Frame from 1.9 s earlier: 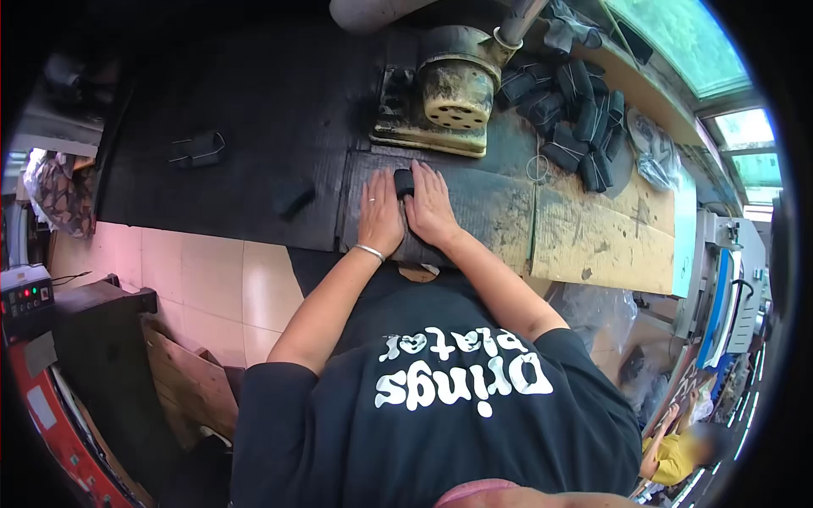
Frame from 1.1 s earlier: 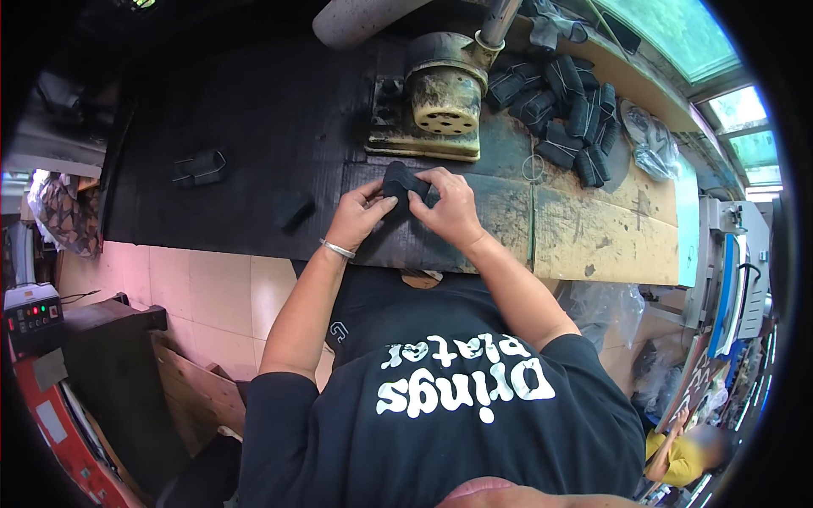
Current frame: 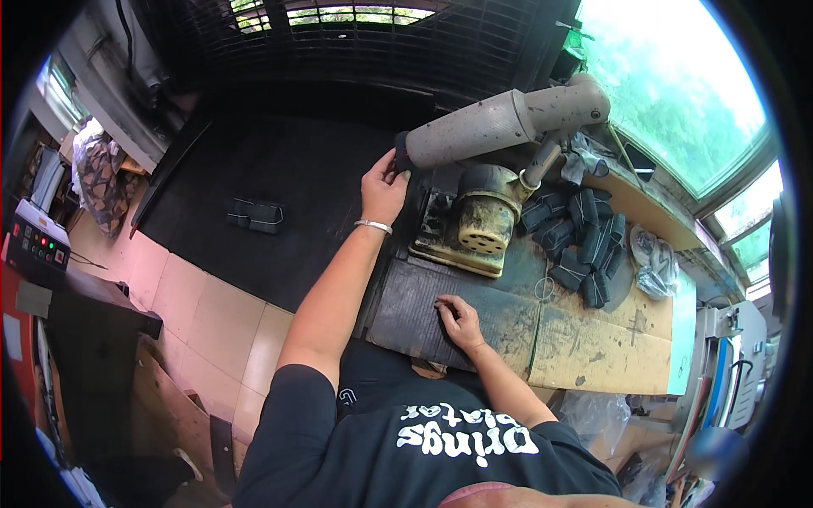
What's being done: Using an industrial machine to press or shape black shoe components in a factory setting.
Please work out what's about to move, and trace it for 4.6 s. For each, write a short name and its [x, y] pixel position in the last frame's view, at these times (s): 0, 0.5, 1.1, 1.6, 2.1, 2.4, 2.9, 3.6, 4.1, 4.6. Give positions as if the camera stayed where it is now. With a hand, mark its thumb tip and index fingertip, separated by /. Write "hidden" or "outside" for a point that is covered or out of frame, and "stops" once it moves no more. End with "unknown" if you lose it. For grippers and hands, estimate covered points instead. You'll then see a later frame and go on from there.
stack of black shoe pieces: [401, 152] [395, 153] [394, 158] [405, 168] [396, 168] [393, 172] [404, 174] [391, 175] [389, 155] [416, 251]
left hand: [407, 173]/[399, 149] [399, 175]/[390, 150] [394, 182]/[382, 156] [410, 183]/[404, 158] [395, 192]/[386, 165] [388, 196]/[381, 169] [399, 190]/[397, 165] [384, 199]/[379, 173] [389, 178]/[377, 155] [398, 268]/[402, 240]

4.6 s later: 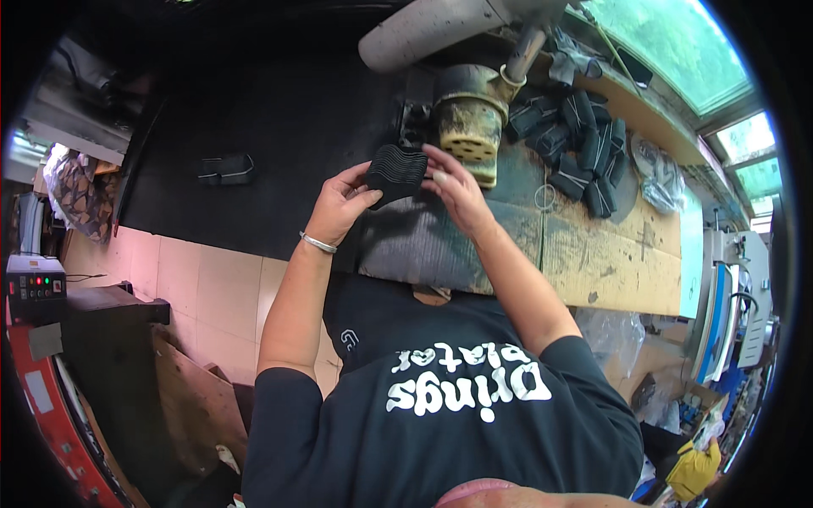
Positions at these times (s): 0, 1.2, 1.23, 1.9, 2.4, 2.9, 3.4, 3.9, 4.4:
stack of black shoe pieces: [396, 171] [383, 164] [382, 163] [335, 76] [346, 86] [355, 94] [345, 73] [360, 93] [348, 68]
left hand: [378, 192]/[379, 162] [385, 183]/[384, 167] [382, 183]/[382, 166] [341, 94]/[334, 83] [355, 106]/[348, 89] [360, 113]/[353, 94] [353, 92]/[343, 74] [361, 111]/[350, 90] [355, 85]/[340, 68]
right hand: [435, 177]/[425, 151] [402, 188]/[406, 157] [400, 188]/[405, 155] [435, 231]/[429, 221] [437, 231]/[430, 221] unknown

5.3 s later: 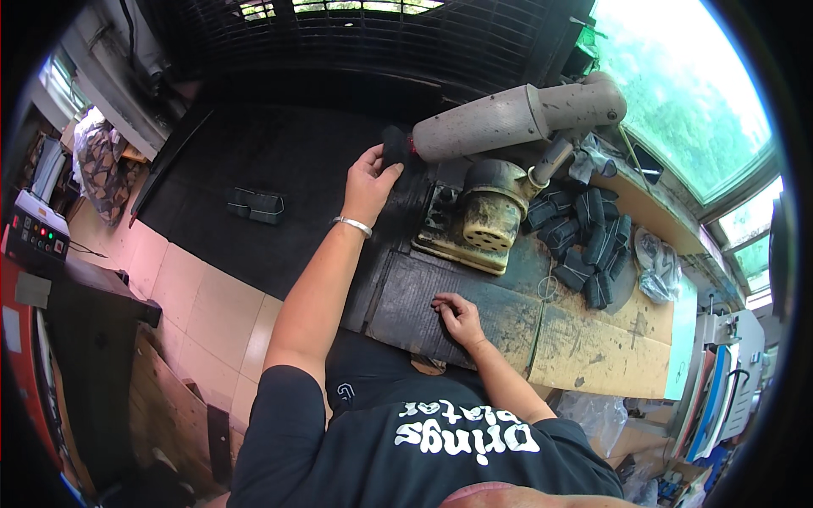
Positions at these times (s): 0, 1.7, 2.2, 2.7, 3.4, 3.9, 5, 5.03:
stack of black shoe pieces: [395, 146] [405, 154] [410, 163] [395, 164] [387, 156] [395, 172] [435, 291] [435, 290]
left hand: [401, 167]/[398, 148] [412, 176]/[409, 155] [413, 182]/[410, 160] [391, 183]/[387, 160] [391, 174]/[386, 154] [397, 191]/[394, 174] [425, 306]/[424, 277] [423, 306]/[423, 277]

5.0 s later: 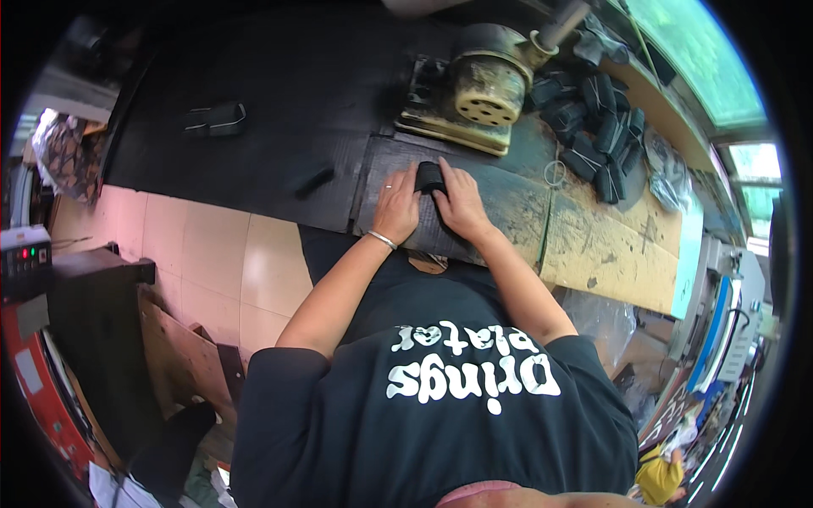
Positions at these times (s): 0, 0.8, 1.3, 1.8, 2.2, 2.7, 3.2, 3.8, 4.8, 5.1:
stack of black shoe pieces: [429, 177] [309, 155] [305, 178] [310, 219] [449, 180] [497, 171] [493, 173] [489, 169] [492, 183] [488, 181]
stack of black shoe pieces: [311, 179] [311, 179] [306, 195] [309, 232] [445, 200] [497, 189] [494, 194] [490, 192] [493, 202] [490, 202]
left hand: [417, 196]/[413, 163] [305, 170]/[298, 170] [304, 190]/[299, 193] [313, 246]/[304, 221] [441, 215]/[437, 160] [480, 199]/[485, 148] [472, 208]/[476, 157] [472, 202]/[481, 151] [474, 213]/[481, 156] [475, 214]/[480, 156]
right hand: [437, 194]/[442, 160] [320, 160]/[326, 149] [312, 184]/[325, 186] [322, 243]/[307, 196] [457, 221]/[456, 153] [496, 206]/[511, 154] [488, 217]/[510, 173] [491, 211]/[514, 162] [499, 219]/[505, 165] [490, 215]/[507, 163]

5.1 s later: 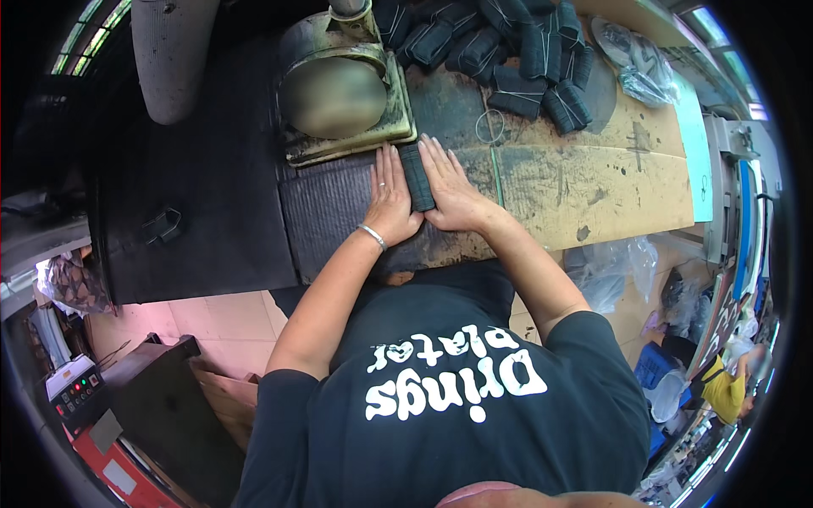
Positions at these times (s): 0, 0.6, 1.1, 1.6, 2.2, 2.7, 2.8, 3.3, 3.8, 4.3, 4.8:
stack of black shoe pieces: [414, 170] [416, 170] [419, 175] [306, 221] [248, 286] [253, 252] [242, 255] [224, 247] [303, 273] [206, 226] [158, 222]
stack of black shoe pieces: [420, 196] [420, 194] [423, 195] [318, 208] [252, 273] [260, 253] [249, 256] [230, 244] [313, 288] [212, 222] [158, 222]
white rubber band: [489, 124] [489, 124] [489, 124] [490, 126] [338, 214] [252, 273] [271, 259] [275, 234] [316, 249] [215, 223] [164, 226]
left hand: [418, 209]/[393, 149] [415, 212]/[390, 144] [404, 211]/[390, 158] [326, 233]/[337, 191] [274, 285]/[292, 235] [284, 251]/[267, 234] [272, 252]/[259, 235] [261, 238]/[243, 216] [327, 282]/[288, 227] [242, 209]/[208, 218] [178, 213]/[159, 232]
right hand: [432, 206]/[424, 143] [440, 200]/[421, 140] [437, 205]/[429, 143] [479, 141]/[480, 136] [353, 200]/[340, 195] [292, 270]/[266, 271] [318, 245]/[295, 247] [314, 226]/[307, 173] [300, 203]/[296, 197] [379, 209]/[382, 208] [372, 224]/[373, 219]

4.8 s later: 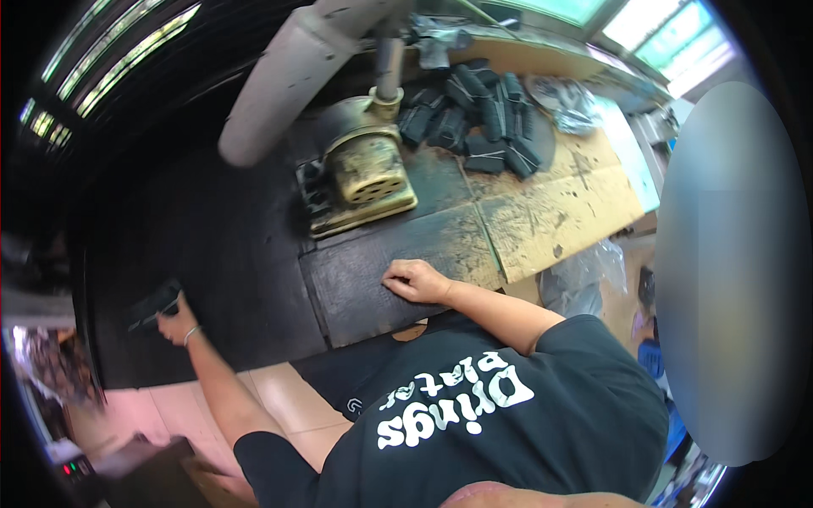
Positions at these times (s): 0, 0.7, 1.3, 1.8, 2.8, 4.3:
banded bundle of black shoe pieces: [484, 155] [482, 150] [444, 206] [380, 267] [370, 292] [366, 285]
left hand: [178, 295]/[156, 316] [245, 365]/[217, 374] [348, 316]/[322, 300] [391, 294]/[358, 274] [373, 323]/[345, 272] [381, 303]/[346, 273]
right hand: [386, 283]/[385, 279] [465, 157]/[517, 141] [456, 208]/[460, 187] [383, 266]/[385, 219] [361, 250]/[361, 278] [370, 254]/[364, 256]

